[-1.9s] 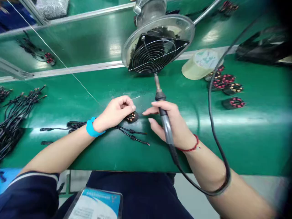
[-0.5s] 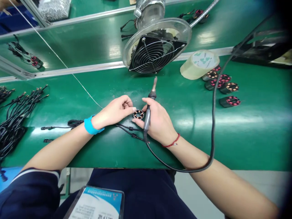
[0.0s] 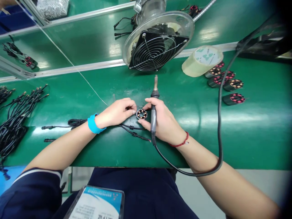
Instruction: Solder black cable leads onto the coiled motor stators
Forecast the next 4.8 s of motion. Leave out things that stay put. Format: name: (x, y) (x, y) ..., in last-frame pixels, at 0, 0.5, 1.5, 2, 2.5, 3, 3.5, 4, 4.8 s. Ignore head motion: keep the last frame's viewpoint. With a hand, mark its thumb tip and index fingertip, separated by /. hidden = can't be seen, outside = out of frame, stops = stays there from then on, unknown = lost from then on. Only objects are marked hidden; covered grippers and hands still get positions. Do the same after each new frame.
soldering iron: (154, 113) (160, 112) (163, 115) (167, 112) (173, 113) (173, 112) (175, 116) (189, 114) (195, 139)
copper-coiled stator: (141, 114) (145, 110) (148, 111) (153, 109) hidden hidden hidden (154, 109) (154, 109)
bundled black cable lead: (77, 123) (77, 123) (77, 123) (78, 123) (80, 122) (82, 121) (82, 120) (76, 120) (84, 115)
thin silver solder wire: (92, 89) (90, 90) (88, 90) (98, 88) (93, 89) (95, 88) (94, 84) (96, 84) (98, 84)
left hand: (134, 111)/(133, 114) (141, 114)/(136, 117) (143, 110)/(135, 115) (135, 129)/(136, 127) (141, 113)/(137, 115) (145, 106)/(141, 116) (148, 116)/(143, 127) (140, 106)/(140, 110) (141, 104)/(140, 108)
right hand: (140, 120)/(143, 101) (143, 117)/(149, 98) (145, 119)/(152, 99) (155, 114)/(154, 96) (150, 112)/(160, 94) (150, 112)/(158, 96) (150, 115)/(163, 97) (166, 106)/(166, 92) (162, 125)/(170, 120)

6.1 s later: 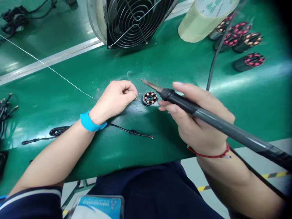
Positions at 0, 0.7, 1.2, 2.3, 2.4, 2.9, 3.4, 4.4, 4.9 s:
soldering iron: (210, 119) (161, 97) (160, 98) (165, 95) (166, 95) (161, 98) (194, 102) (211, 134) (211, 131)
bundled black cable lead: (59, 131) (56, 134) (55, 135) (55, 135) (55, 135) (56, 136) (57, 135) (63, 131) (63, 132)
thin silver solder wire: (71, 83) (64, 83) (65, 82) (68, 76) (69, 75) (69, 79) (69, 80) (76, 83) (76, 84)
left hand: (133, 95)/(135, 99) (131, 93)/(135, 95) (129, 92)/(130, 95) (133, 92)/(134, 95) (134, 93)/(134, 97) (131, 97)/(131, 102) stops
right hand: (166, 109)/(172, 86) (145, 94)/(140, 75) (141, 97)/(138, 79) (140, 96)/(142, 74) (139, 95)/(143, 74) (140, 100)/(138, 79) (161, 86)/(158, 69) (165, 120)/(175, 110) (169, 116)/(176, 104)

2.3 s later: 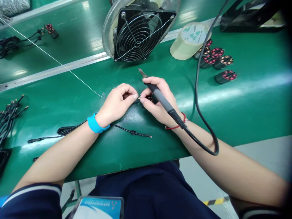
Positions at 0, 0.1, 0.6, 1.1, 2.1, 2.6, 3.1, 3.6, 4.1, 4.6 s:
soldering iron: (162, 100) (162, 100) (158, 102) (184, 105) (198, 129) (197, 126) (169, 104) (156, 101) (160, 101) (159, 99)
bundled black cable lead: (66, 130) (66, 130) (67, 131) (68, 130) (75, 127) (75, 127) (73, 128) (71, 126) (69, 127) (67, 128)
thin silver solder wire: (82, 81) (83, 80) (82, 83) (83, 84) (89, 87) (88, 87) (87, 86) (84, 87) (82, 86) (79, 87)
left hand: (135, 97)/(136, 99) (135, 97)/(136, 100) (133, 101)/(133, 105) (132, 102)/(133, 105) (133, 102)/(133, 106) (133, 103)/(133, 106) (133, 102)/(134, 105) (134, 100)/(136, 102) (134, 98)/(135, 98) (132, 98)/(132, 99)
right hand: (141, 100)/(143, 82) (140, 99)/(144, 82) (141, 104)/(139, 86) (158, 92)/(155, 78) (162, 120)/(170, 112) (165, 116)/(170, 106) (149, 101)/(143, 89) (144, 99)/(140, 85) (143, 100)/(141, 85) (143, 101)/(141, 84)

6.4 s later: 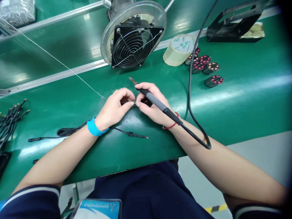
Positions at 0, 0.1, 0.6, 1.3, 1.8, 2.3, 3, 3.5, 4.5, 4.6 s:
soldering iron: (155, 100) (155, 100) (157, 102) (158, 100) (186, 119) (187, 123) (189, 121) (181, 114) (148, 104) (149, 104)
thin silver solder wire: (87, 83) (89, 83) (85, 89) (84, 89) (87, 90) (89, 92) (90, 93) (87, 92) (72, 94) (76, 91)
left hand: (131, 103)/(133, 102) (132, 105)/(133, 105) (129, 105)/(131, 107) (129, 106)/(131, 107) (129, 107)/(130, 109) (130, 107)/(130, 109) (130, 106)/(130, 108) (130, 106)/(130, 107) (129, 101)/(126, 104) (131, 102)/(128, 105)
right hand: (137, 104)/(136, 89) (138, 103)/(136, 88) (141, 103)/(137, 89) (139, 99)/(140, 86) (160, 109)/(160, 102) (159, 118)/(163, 113) (164, 115)/(166, 111) (153, 106)/(151, 93) (139, 107)/(135, 91) (139, 107)/(135, 91)

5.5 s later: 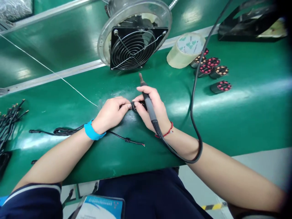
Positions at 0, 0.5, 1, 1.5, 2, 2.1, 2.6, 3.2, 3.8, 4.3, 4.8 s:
soldering iron: (150, 108) (157, 103) (150, 110) (193, 90) (214, 91) (189, 99) (148, 105) (150, 110) (145, 114) (143, 113) (153, 112)
copper-coiled stator: (138, 106) (114, 79) stops
red-coiled stator: (221, 88) (221, 88) (221, 88) (221, 88) (203, 86) (178, 92) (138, 108) (134, 109) (135, 111) (135, 112) (138, 110)
thin silver solder wire: (80, 93) (81, 79) (67, 88) (64, 87) (72, 89) (73, 89) (77, 91) (79, 90) (72, 94) (74, 94) (71, 92)
left hand: (130, 105)/(131, 110) (112, 89)/(116, 86) (131, 109)/(129, 103) (122, 99)/(124, 101) (126, 107)/(127, 110) (127, 108)/(128, 110) (136, 116)/(130, 111) (129, 114)/(126, 117) (125, 104)/(123, 107) (128, 110)/(125, 115) (131, 103)/(126, 110)
right hand: (137, 104)/(137, 90) (143, 103)/(140, 89) (135, 108)/(133, 97) (177, 83)/(178, 70) (201, 91)/(200, 79) (179, 97)/(173, 89) (136, 113)/(137, 96) (142, 116)/(138, 98) (135, 116)/(131, 101) (133, 117)/(129, 105) (137, 118)/(139, 101)

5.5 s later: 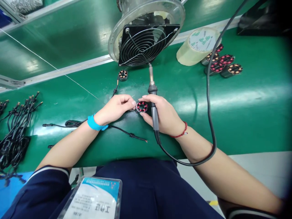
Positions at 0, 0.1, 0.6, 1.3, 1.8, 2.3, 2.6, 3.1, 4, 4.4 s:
soldering iron: (154, 109) (156, 109) (164, 106) (172, 110) (167, 111) (166, 113) (187, 112) (199, 131) (198, 129) (196, 129)
red-coiled stator: (142, 106) (145, 105) (150, 104) stops
bundled black cable lead: (121, 130) (121, 130) (77, 132) (143, 113) (79, 131) (79, 131) (79, 130) (85, 128) (87, 126) (88, 126)
thin silver solder wire: (82, 87) (84, 85) (96, 84) (80, 90) (85, 88) (84, 90) (85, 87) (87, 88) (90, 87) (91, 87)
left hand: (137, 102)/(133, 109) (135, 100)/(131, 106) (137, 121)/(136, 123) (140, 116)/(137, 118) (143, 108)/(140, 117) (144, 112)/(141, 115) (137, 108)/(138, 110) (136, 104)/(134, 108) stops
right hand: (142, 113)/(141, 99) (145, 111)/(143, 97) (158, 108)/(151, 91) (148, 110)/(156, 92) (146, 112)/(155, 94) (144, 114)/(152, 99) (162, 103)/(162, 86) (166, 119)/(171, 110) (166, 120)/(169, 113) (164, 120)/(168, 112)

